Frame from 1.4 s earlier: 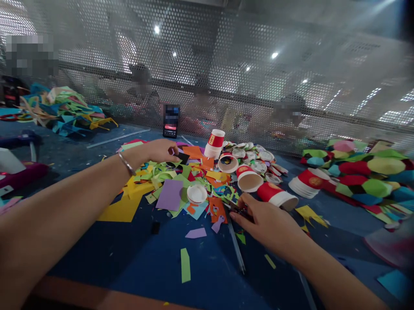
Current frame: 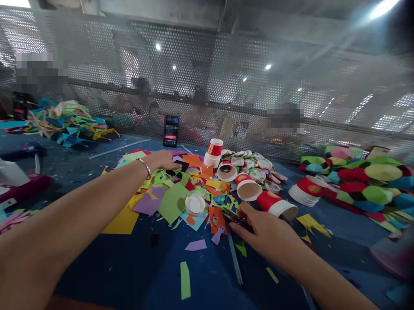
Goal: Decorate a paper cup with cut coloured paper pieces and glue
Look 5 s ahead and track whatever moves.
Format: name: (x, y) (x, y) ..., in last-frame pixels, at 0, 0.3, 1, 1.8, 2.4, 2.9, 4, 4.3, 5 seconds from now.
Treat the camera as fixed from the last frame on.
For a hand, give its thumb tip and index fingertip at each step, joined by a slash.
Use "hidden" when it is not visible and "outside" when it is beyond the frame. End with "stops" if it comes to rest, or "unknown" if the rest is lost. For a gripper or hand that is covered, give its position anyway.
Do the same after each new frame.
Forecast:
black paper sheet: (182, 165) (183, 164) (183, 139) (210, 182) (205, 176) (215, 190) stops
small dark-handled scissors: (237, 219) (237, 220) (238, 215) (235, 202) (245, 200) (241, 200) stops
left hand: (183, 166)/(176, 164) (186, 157)/(184, 155) (175, 139)/(170, 137) (203, 186)/(198, 178) (197, 182)/(190, 176) (208, 193)/(205, 183) (211, 195)/(206, 184) (211, 198)/(207, 184) (217, 198)/(211, 183)
right hand: (235, 221)/(243, 222) (237, 223)/(243, 223) (235, 215)/(241, 216) (237, 205)/(238, 208) (243, 201)/(247, 211) (239, 203)/(239, 209) (240, 205)/(241, 211) (240, 205)/(244, 216) (239, 203)/(242, 216)

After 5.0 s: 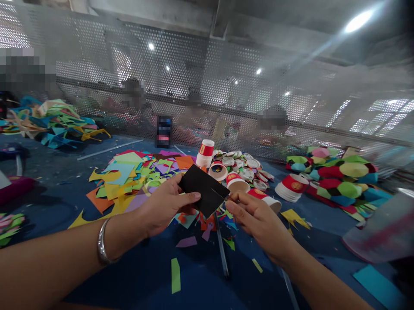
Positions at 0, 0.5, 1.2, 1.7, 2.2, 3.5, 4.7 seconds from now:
black paper sheet: (204, 190) (207, 194) (208, 196) (210, 200) (212, 203) (213, 214) (214, 201)
left hand: (206, 195)/(201, 182) (211, 199)/(204, 186) (210, 202)/(204, 188) (211, 206)/(204, 193) (209, 195)/(206, 195) (213, 202)/(211, 204) (204, 185)/(204, 190)
right hand: (226, 200)/(229, 211) (224, 202)/(228, 211) (223, 202)/(224, 209) (223, 203)/(226, 212) (221, 207)/(217, 203) (218, 207)/(219, 211) (222, 204)/(218, 203)

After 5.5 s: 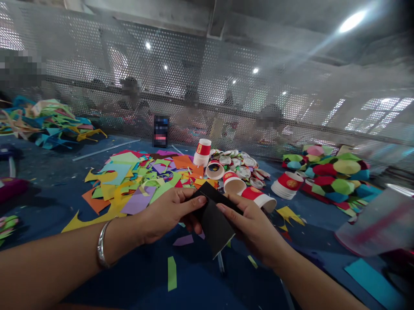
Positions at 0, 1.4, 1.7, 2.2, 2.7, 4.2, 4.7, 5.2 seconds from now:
black paper sheet: (213, 220) (189, 247) (148, 249) stops
black paper strip: hidden (221, 200) (218, 206) (214, 207) (207, 194) (207, 206) stops
left hand: (210, 200)/(211, 211) (195, 221)/(195, 224) (181, 194)/(183, 187) (193, 196)/(192, 196) (192, 204)/(186, 200) (211, 221)/(204, 233) (211, 222)/(205, 232) (210, 224)/(202, 233)
right hand: (216, 205)/(213, 206) (214, 205)/(218, 212) (210, 208)/(211, 215) (205, 219)/(201, 211) (220, 198)/(220, 203) (215, 204)/(215, 208) (212, 208)/(214, 213) (210, 210)/(213, 216)

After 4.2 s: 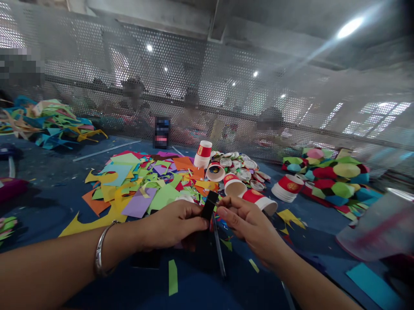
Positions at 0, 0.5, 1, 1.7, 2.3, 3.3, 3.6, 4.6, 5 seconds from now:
black paper strip: (208, 209) (208, 209) (207, 211) (200, 219) (197, 206) (204, 205) stops
left hand: (213, 224)/(206, 236) (213, 225)/(207, 235) (212, 227)/(204, 236) (204, 239)/(201, 235) (203, 217)/(197, 212) (208, 213)/(204, 220) stops
right hand: (217, 206)/(217, 211) (214, 211)/(215, 215) (212, 212)/(215, 219) (214, 208)/(218, 219) (220, 201)/(224, 211) (214, 210)/(217, 218) stops

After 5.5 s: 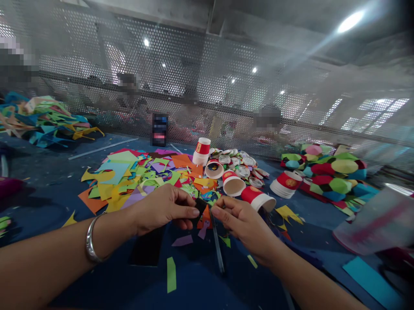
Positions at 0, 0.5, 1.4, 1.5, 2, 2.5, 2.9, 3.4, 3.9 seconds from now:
black paper strip: (196, 217) (189, 235) stops
small dark-handled scissors: (213, 205) (226, 208) (223, 212) (223, 212) (223, 213) (232, 227) stops
blue hot glue gun: hidden hidden (308, 257) (308, 257) (308, 257) (294, 248) (285, 243) (286, 241) (285, 244)
left hand: (204, 215)/(199, 217) (185, 202)/(186, 201) (182, 208)/(183, 195) (182, 205)/(184, 190) (175, 195)/(182, 192) (187, 200)/(190, 203) (193, 201)/(195, 200) (199, 206)/(202, 201) (199, 201)/(201, 199)
right hand: (210, 205)/(214, 216) (218, 205)/(225, 212) (222, 215)/(227, 214) (222, 215)/(227, 214) (224, 214)/(231, 213) (242, 216)/(244, 214) (290, 244)/(289, 236) (292, 246)/(293, 239) (291, 250)/(284, 231)

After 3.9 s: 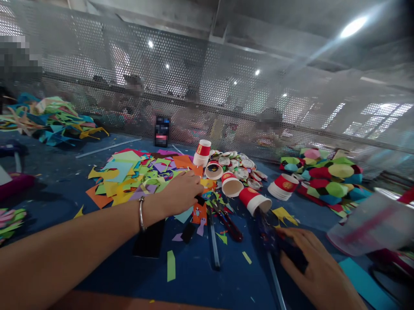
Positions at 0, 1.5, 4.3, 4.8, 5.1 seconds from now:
small black paper piece: (201, 200) (206, 210) (211, 222) (206, 206) (205, 204)
blue hot glue gun: (278, 243) hidden hidden (291, 249) (274, 228)
left hand: (199, 200)/(201, 198) (207, 211)/(207, 204) (209, 221)/(217, 220) (206, 204)/(208, 201) (206, 202)/(209, 199)

